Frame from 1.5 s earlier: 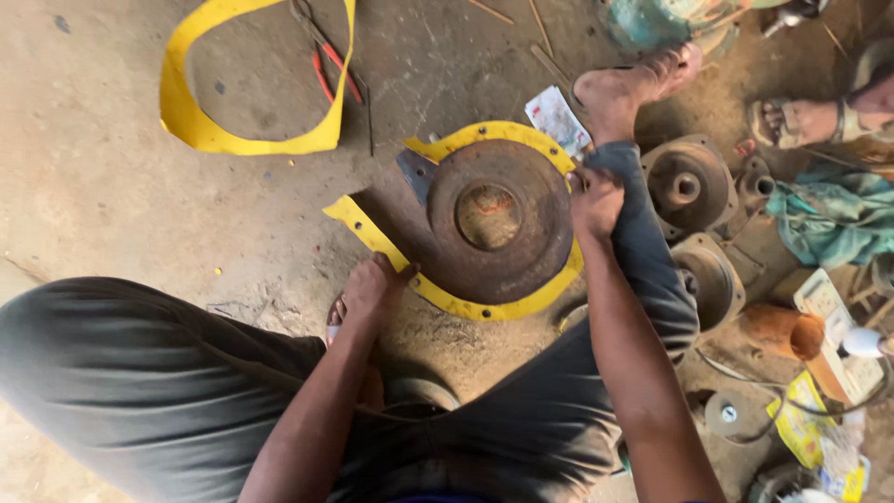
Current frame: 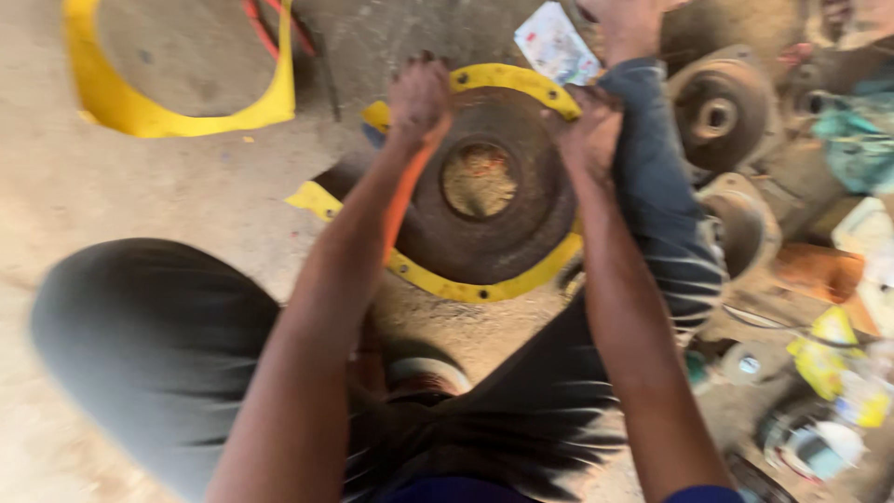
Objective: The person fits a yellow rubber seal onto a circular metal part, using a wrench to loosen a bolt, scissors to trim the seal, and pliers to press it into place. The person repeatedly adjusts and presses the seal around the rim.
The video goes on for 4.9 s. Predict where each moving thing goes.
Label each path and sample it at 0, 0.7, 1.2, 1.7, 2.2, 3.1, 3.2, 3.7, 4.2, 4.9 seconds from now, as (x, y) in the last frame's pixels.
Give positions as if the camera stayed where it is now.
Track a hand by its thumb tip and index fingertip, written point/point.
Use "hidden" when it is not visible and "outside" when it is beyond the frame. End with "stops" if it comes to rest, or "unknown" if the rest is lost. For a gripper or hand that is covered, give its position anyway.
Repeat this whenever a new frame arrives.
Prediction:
left hand: (449, 86)/(444, 73) (470, 93)/(437, 62) (439, 65)/(446, 58) (429, 89)/(437, 70) (423, 89)/(432, 72) (535, 93)/(534, 118) (525, 107)/(534, 114) (525, 118)/(531, 118) (530, 121)/(537, 118) (523, 118)/(527, 117)
right hand: (548, 113)/(562, 90) (549, 106)/(563, 87) (549, 105)/(567, 84) (586, 70)/(573, 70) (573, 90)/(563, 87) (556, 130)/(544, 106) (553, 130)/(544, 107) (544, 128)/(538, 100) (543, 126)/(541, 113) (544, 123)/(541, 89)

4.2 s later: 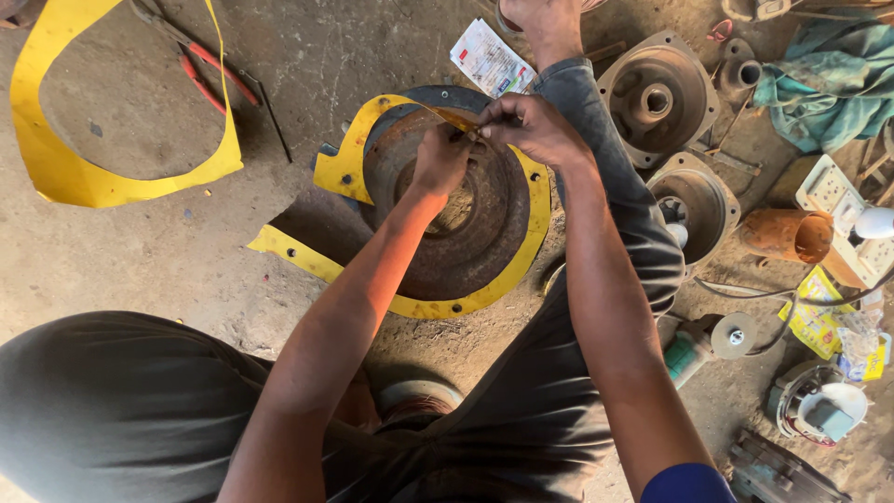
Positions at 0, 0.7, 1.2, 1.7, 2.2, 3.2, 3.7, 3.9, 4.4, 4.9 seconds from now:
left hand: (473, 134)/(481, 131) (468, 133)/(474, 131) (469, 133)/(471, 130) (467, 135)/(472, 137) (468, 132)/(472, 133) (393, 133)/(372, 87) (378, 147)/(354, 109) (379, 144)/(358, 109) stops
right hand: (486, 137)/(482, 126) (486, 135)/(477, 103) (480, 132)/(472, 110) (489, 115)/(485, 97) (663, 53)/(683, 32) (501, 129)/(504, 105) (492, 131)/(504, 100) (493, 128)/(507, 105) (494, 133)/(510, 104) (489, 125)/(497, 87)

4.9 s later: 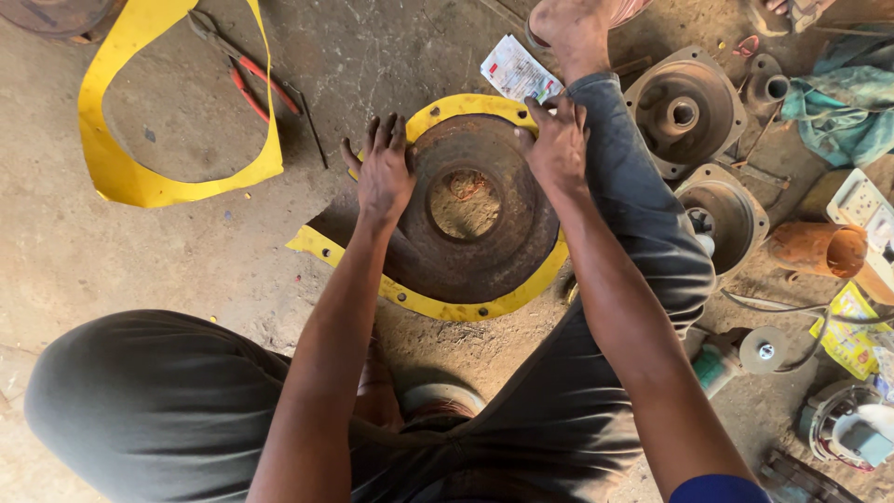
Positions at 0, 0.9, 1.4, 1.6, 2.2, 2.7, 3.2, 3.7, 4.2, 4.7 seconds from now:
yellow rubber seal with bolt holes: (457, 207) (453, 219) (455, 227) (454, 228) (455, 231) (455, 229) (455, 231) (458, 217) stops
left hand: (407, 147)/(398, 115) (422, 144)/(429, 125) (430, 148)/(439, 138) (430, 160)/(438, 147) (452, 168)/(450, 152) (466, 166)/(449, 149) (460, 175)/(443, 156) (456, 173)/(438, 156) (462, 163)/(447, 150) (445, 146)/(423, 100)
right hand: (519, 135)/(528, 98) (468, 167)/(463, 138) (476, 170)/(470, 146) (475, 185)/(465, 155) (467, 165)/(466, 150) (465, 152)/(468, 139) (481, 123)/(487, 118) (699, 65)/(683, 73) (727, 51)/(682, 50) (529, 149)/(538, 105)

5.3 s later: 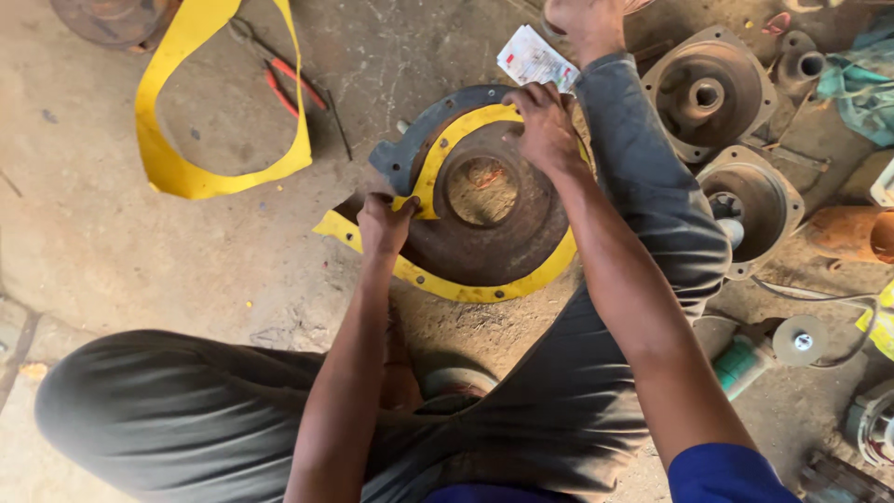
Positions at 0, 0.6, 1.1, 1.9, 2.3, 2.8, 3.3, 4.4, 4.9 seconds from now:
left hand: (415, 196)/(386, 197) (399, 150)/(378, 132) (427, 172)/(378, 139) (415, 180)/(382, 150) (414, 176)/(377, 142) (459, 149)/(434, 112) (438, 114)/(439, 106) (442, 118)/(436, 95) (439, 117)/(433, 93)
right hand: (503, 140)/(506, 103) (518, 117)/(522, 77) (524, 114)/(526, 76) (507, 108)/(509, 74) (509, 113)/(522, 67) (505, 109)/(512, 71) (516, 118)/(526, 74) (521, 113)/(526, 83) (519, 113)/(524, 83)

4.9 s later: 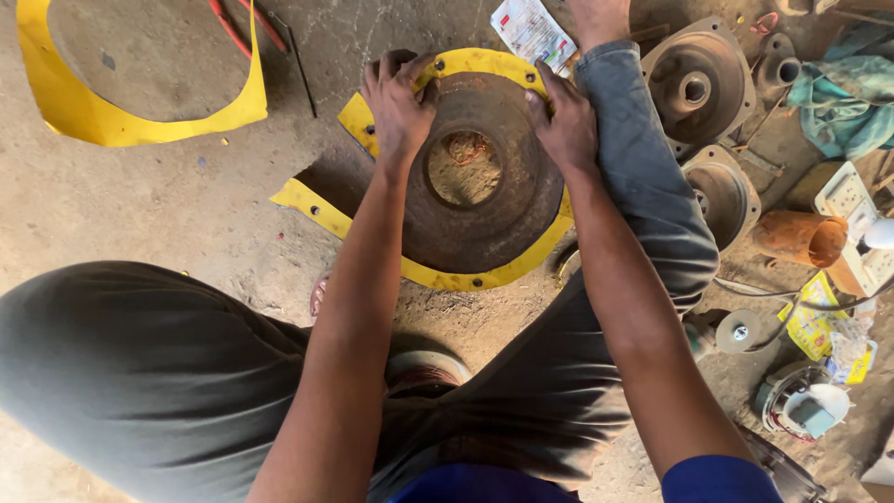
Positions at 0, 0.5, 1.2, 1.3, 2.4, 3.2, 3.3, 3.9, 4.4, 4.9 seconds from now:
yellow rubber seal with bolt holes: (454, 169) (434, 171) (445, 148) (444, 151) (455, 177) (448, 161) (446, 157) (447, 162) (446, 170) (444, 170)
left hand: (434, 81)/(431, 52) (415, 75)/(412, 54) (424, 67)/(417, 41) (419, 67)/(409, 40) (426, 80)/(417, 42) (420, 82)/(416, 39) (421, 80)/(415, 42) (416, 87)/(414, 47) (419, 87)/(419, 47) (422, 78)/(416, 51)
right hand: (526, 89)/(535, 55) (517, 79)/(536, 35) (505, 77)/(523, 41) (504, 79)/(524, 44) (516, 85)/(522, 55) (512, 79)/(523, 56) (511, 80)/(521, 53) stops

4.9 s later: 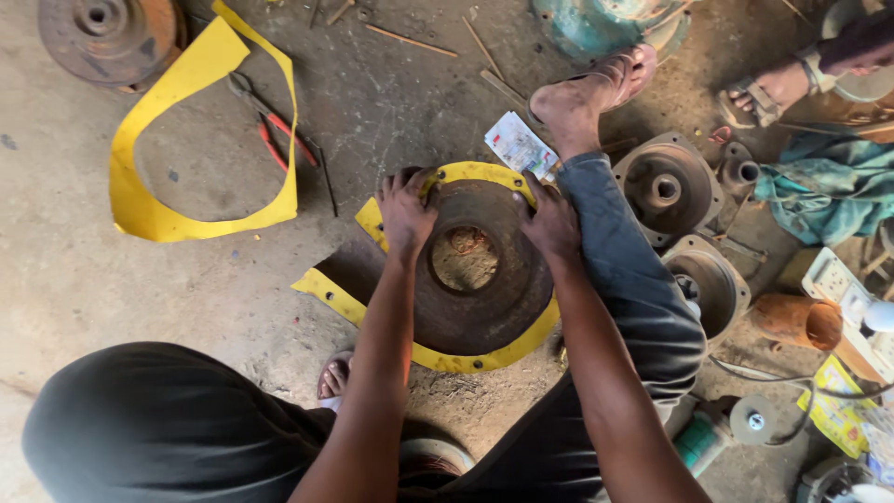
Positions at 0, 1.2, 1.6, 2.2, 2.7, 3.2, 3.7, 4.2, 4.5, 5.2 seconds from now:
left hand: (435, 189)/(431, 168) (472, 177)/(452, 124) (500, 288)/(494, 116) (413, 415)/(480, 202) (416, 356)/(470, 180) (418, 414)/(481, 255) (395, 490)/(453, 288) outside/(385, 116) (154, 461)/(367, 68) (250, 350)/(235, 148)
right hand: (515, 195)/(525, 169) (515, 199)/(515, 169) (505, 206)/(527, 156) (481, 271)/(608, 185) (407, 233)/(478, 105) (368, 303)/(421, 140) (332, 444)/(425, 241) (447, 502)/(456, 209) (515, 315)/(555, 350) (596, 284)/(582, 305)

